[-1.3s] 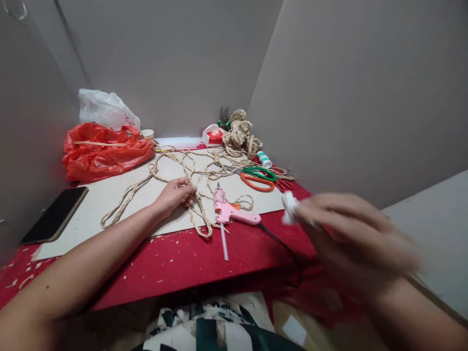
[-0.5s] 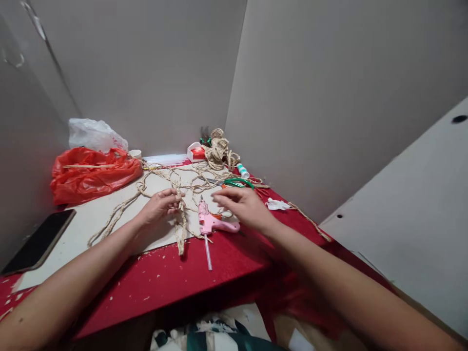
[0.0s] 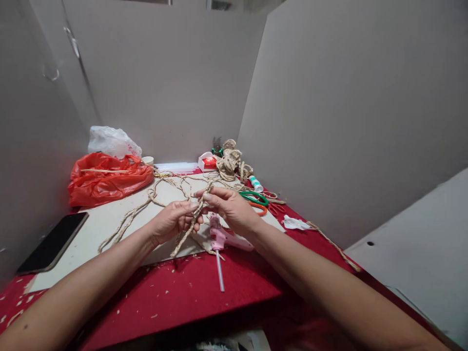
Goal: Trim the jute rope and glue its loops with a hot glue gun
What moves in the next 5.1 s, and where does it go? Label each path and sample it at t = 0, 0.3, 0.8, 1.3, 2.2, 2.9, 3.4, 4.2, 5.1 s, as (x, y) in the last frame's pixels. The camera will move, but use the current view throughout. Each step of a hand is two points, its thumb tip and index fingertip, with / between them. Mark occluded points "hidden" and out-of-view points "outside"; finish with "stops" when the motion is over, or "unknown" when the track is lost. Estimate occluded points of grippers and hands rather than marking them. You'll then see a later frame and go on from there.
looped braided jute rope: (193, 220) (196, 215) (197, 210) (198, 213) (198, 229) (210, 219) (207, 230) (205, 227) (182, 219)
left hand: (200, 207)/(203, 215) (203, 207)/(205, 215) (207, 209)/(203, 221) (206, 210)/(201, 222) (209, 222)/(206, 222) (213, 218)/(220, 221) (216, 218)/(221, 230) (213, 216)/(221, 228) (190, 206)/(190, 214)
right hand: (203, 197)/(198, 198) (208, 193)/(204, 195) (205, 206)/(205, 212) (206, 208)/(206, 214) (212, 223)/(209, 223) (215, 211)/(201, 206) (212, 207)/(202, 211) (212, 207)/(205, 211) (226, 202)/(220, 205)

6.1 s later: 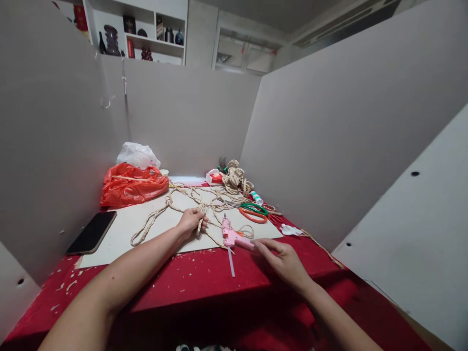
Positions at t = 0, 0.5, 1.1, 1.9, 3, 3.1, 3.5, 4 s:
looped braided jute rope: (201, 220) (201, 220) (202, 219) (203, 218) (210, 217) (210, 217) (213, 220) (214, 214)
pink hot glue gun: (233, 237) (231, 235) (240, 218) (274, 193) (238, 193) (234, 196) (229, 199) (230, 195)
right hand: (254, 243)/(250, 247) (239, 240)/(233, 235) (247, 227)/(239, 212) (258, 197)/(251, 206) (225, 202)/(227, 210) (222, 204)/(222, 210) (217, 209)/(217, 212) (218, 202)/(221, 206)

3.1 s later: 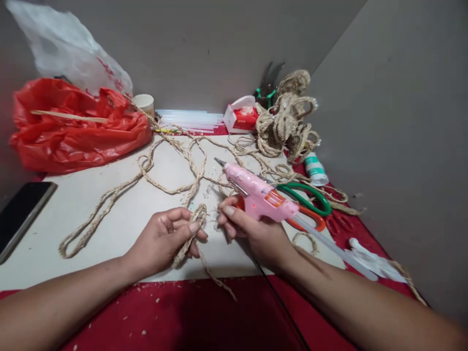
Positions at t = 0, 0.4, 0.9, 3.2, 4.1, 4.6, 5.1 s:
looped braided jute rope: (190, 235) (195, 248) (200, 232) (203, 248) (195, 271) (201, 280) (211, 235)
pink hot glue gun: (259, 195) (242, 209) (250, 197) (252, 228) (244, 241) (258, 239) (265, 199)
left hand: (206, 224)/(200, 227) (213, 245)/(205, 238) (203, 222)/(201, 220) unknown
right hand: (225, 206)/(223, 211) (208, 227)/(211, 220) (213, 210)/(221, 209) (216, 230)/(221, 244) (207, 259)/(223, 267) (218, 262)/(230, 268) (226, 217)/(232, 222)

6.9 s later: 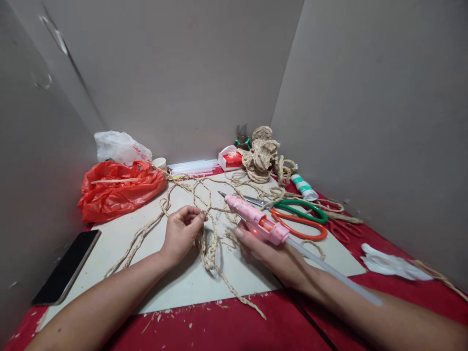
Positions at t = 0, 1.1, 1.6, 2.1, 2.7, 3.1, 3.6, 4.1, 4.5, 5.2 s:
looped braided jute rope: (209, 246) (217, 243) (220, 239) (217, 233) (218, 236) (218, 235) stops
pink hot glue gun: (257, 219) (252, 215) (266, 210) (241, 239) (241, 241) (240, 240) (242, 238) (239, 239) (242, 235) (254, 222)
right hand: (233, 230)/(251, 245) (232, 230)/(239, 231) (242, 222)/(249, 226) (227, 249)/(242, 252) (228, 250)/(243, 253) (229, 249)/(240, 252) (230, 247)/(243, 252) stops

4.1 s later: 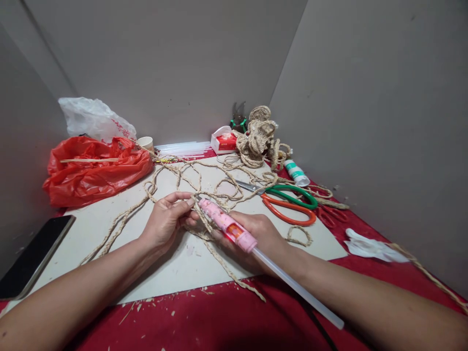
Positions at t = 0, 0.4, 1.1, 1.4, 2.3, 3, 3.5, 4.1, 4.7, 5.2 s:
looped braided jute rope: (203, 218) (203, 219) (204, 218) (207, 221) (224, 240) (223, 245) (228, 250) (228, 248) (221, 242) (220, 243)
pink hot glue gun: (227, 225) (231, 222) (244, 207) (252, 200) hidden (247, 195) stops
left hand: (196, 202)/(193, 197) (194, 201)/(191, 197) (192, 199)/(187, 194) (191, 197)/(185, 193) (214, 221)/(208, 217) (216, 221)/(210, 217) (219, 227)/(214, 220) (217, 226)/(213, 220) (206, 211)/(201, 211) (205, 212)/(198, 209)

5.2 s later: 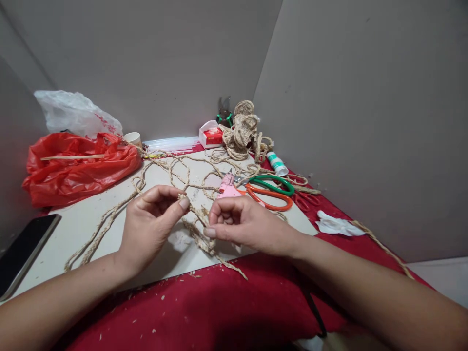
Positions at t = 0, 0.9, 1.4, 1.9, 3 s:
looped braided jute rope: (203, 227) (211, 208) (210, 216) (225, 223) (218, 219)
left hand: (189, 200)/(183, 198) (193, 204)/(183, 195) (185, 202)/(180, 223) (228, 231)/(206, 205) (208, 227)/(209, 225)
right hand: (199, 238)/(214, 231) (208, 202)/(212, 211) (204, 207)/(208, 213) (213, 211)/(226, 212) (227, 213)/(217, 214)

